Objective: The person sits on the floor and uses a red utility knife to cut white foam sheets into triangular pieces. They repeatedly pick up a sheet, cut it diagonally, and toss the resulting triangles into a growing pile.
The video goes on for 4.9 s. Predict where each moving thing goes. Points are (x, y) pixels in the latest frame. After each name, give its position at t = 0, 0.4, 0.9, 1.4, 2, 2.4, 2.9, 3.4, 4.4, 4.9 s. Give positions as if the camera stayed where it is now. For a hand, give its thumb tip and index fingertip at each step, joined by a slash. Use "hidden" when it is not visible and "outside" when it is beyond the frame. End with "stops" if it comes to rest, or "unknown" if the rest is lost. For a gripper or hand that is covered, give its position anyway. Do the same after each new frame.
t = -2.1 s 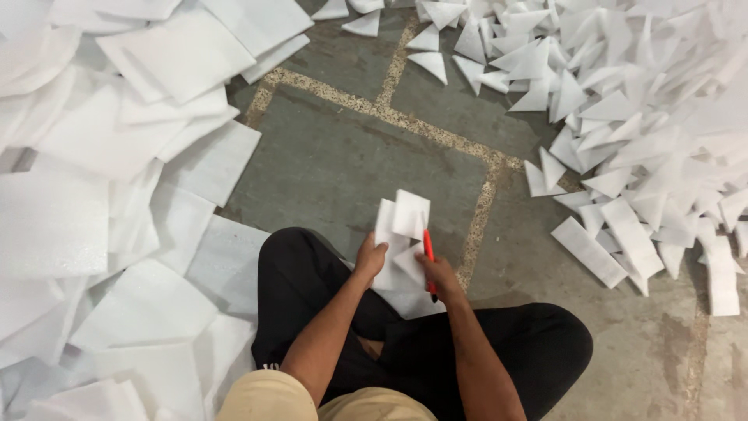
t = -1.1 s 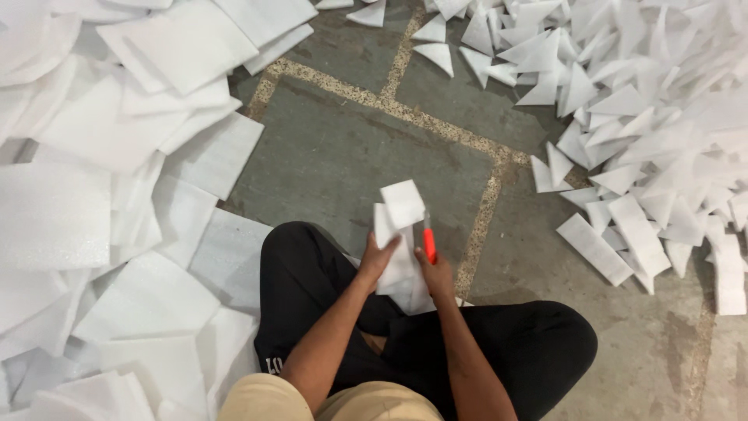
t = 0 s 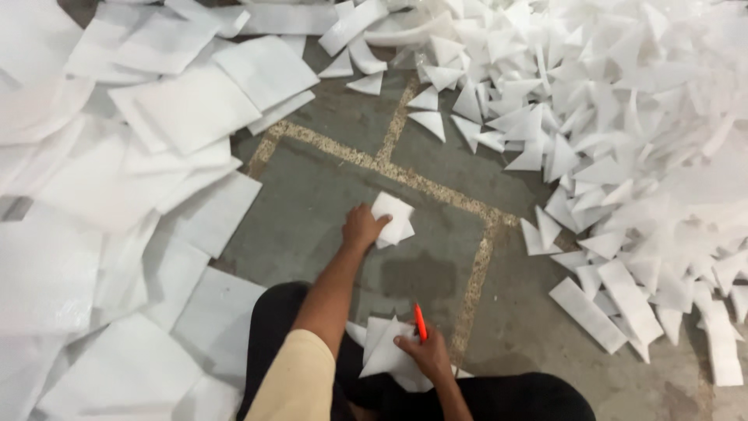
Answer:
red utility knife: (421, 323) (431, 314) (404, 335) (411, 316) (667, 227) (537, 286) (450, 318) (460, 313) (356, 217) (386, 316)
small white foam square: (393, 215) (404, 257) hidden hidden hidden hidden hidden hidden hidden hidden
square white foam sheet: (201, 185) (201, 185) (201, 185) (201, 185) (201, 185) (201, 185) (214, 172) (386, 268) (365, 258) (368, 258)
left hand: (392, 221)/(371, 209) (397, 261)/(394, 229) (374, 382)/(389, 330) (369, 332)/(358, 299) (547, 280)/(564, 237) (311, 207)/(285, 177) (214, 196)/(211, 192) (356, 297)/(357, 297) (357, 289)/(351, 239) (361, 291)/(353, 238)
right hand: (397, 339)/(410, 324) (405, 330)/(416, 315) (385, 369)/(394, 321) (393, 332)/(407, 324) (503, 263)/(513, 256) (503, 289)/(512, 280) (444, 328)/(445, 310) (452, 330)/(463, 302) (363, 242)/(360, 215) (395, 345)/(391, 313)

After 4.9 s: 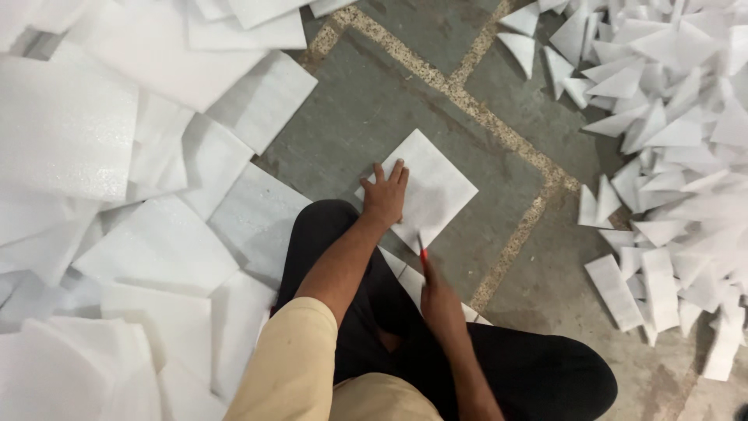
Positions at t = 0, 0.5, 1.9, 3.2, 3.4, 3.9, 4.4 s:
red utility knife: (423, 254) (435, 225) (433, 201) (432, 217) (432, 179) (432, 193) (485, 234)
square white foam sheet: (418, 192) (426, 196) (426, 189) (422, 189) (423, 192) (426, 188) (447, 209)
left hand: (400, 222)/(405, 167) (404, 219)/(409, 180) (411, 221)/(411, 172) (406, 217)/(412, 175) (406, 213)/(413, 175) (408, 208)/(415, 174) (414, 209)/(433, 194)
right hand: (426, 283)/(429, 253) (432, 257)/(441, 228) (431, 231)/(439, 202) (430, 247)/(438, 219) (430, 205)/(437, 178) (431, 219)/(435, 192) (474, 252)/(480, 243)

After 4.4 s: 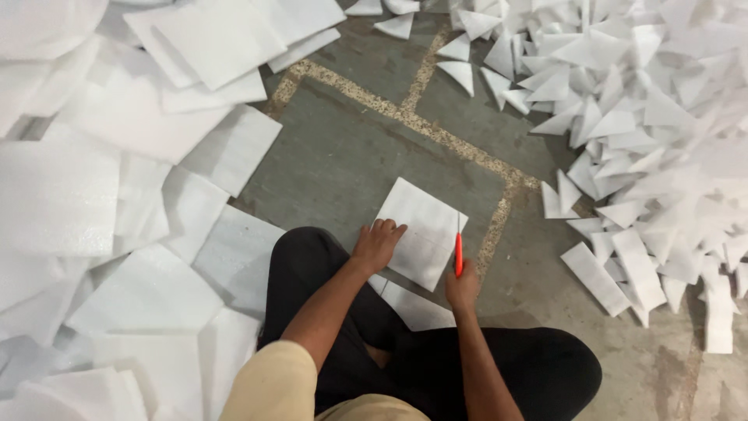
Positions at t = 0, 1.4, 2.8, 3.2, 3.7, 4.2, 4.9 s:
red utility knife: (459, 251) (425, 283) (495, 270) (498, 267) (459, 264) (458, 258) (399, 219)
square white foam sheet: (417, 233) (403, 274) (413, 306) hidden hidden hidden hidden
square white foam sheet: (150, 115) (150, 115) (150, 115) (150, 115) (114, 108) (392, 217) (379, 202)
left hand: (388, 238)/(403, 222) (389, 247)/(389, 234) (468, 288)/(472, 242) (459, 158)/(455, 118) (191, 153)/(192, 147) (409, 273)/(425, 251) (373, 238)/(369, 187)
right hand: (452, 270)/(457, 261) (411, 291)/(417, 279) (485, 272)/(475, 278) (479, 265)/(482, 264) (443, 266)/(452, 256) (447, 275)/(453, 262) (403, 249)/(407, 219)

